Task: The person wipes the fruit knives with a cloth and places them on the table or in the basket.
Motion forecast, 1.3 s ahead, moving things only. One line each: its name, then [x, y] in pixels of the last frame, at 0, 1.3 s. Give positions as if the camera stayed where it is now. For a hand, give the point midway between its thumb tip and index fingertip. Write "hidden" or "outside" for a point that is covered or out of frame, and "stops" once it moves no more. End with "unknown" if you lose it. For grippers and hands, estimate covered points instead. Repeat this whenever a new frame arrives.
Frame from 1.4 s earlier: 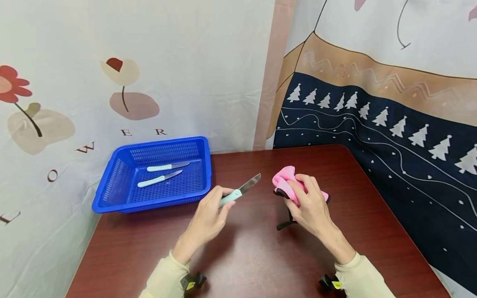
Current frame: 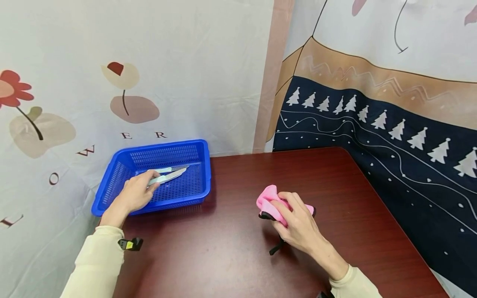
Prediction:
fruit knife with mint handle: [165, 177] [166, 191]
left hand: [152, 181] [149, 165]

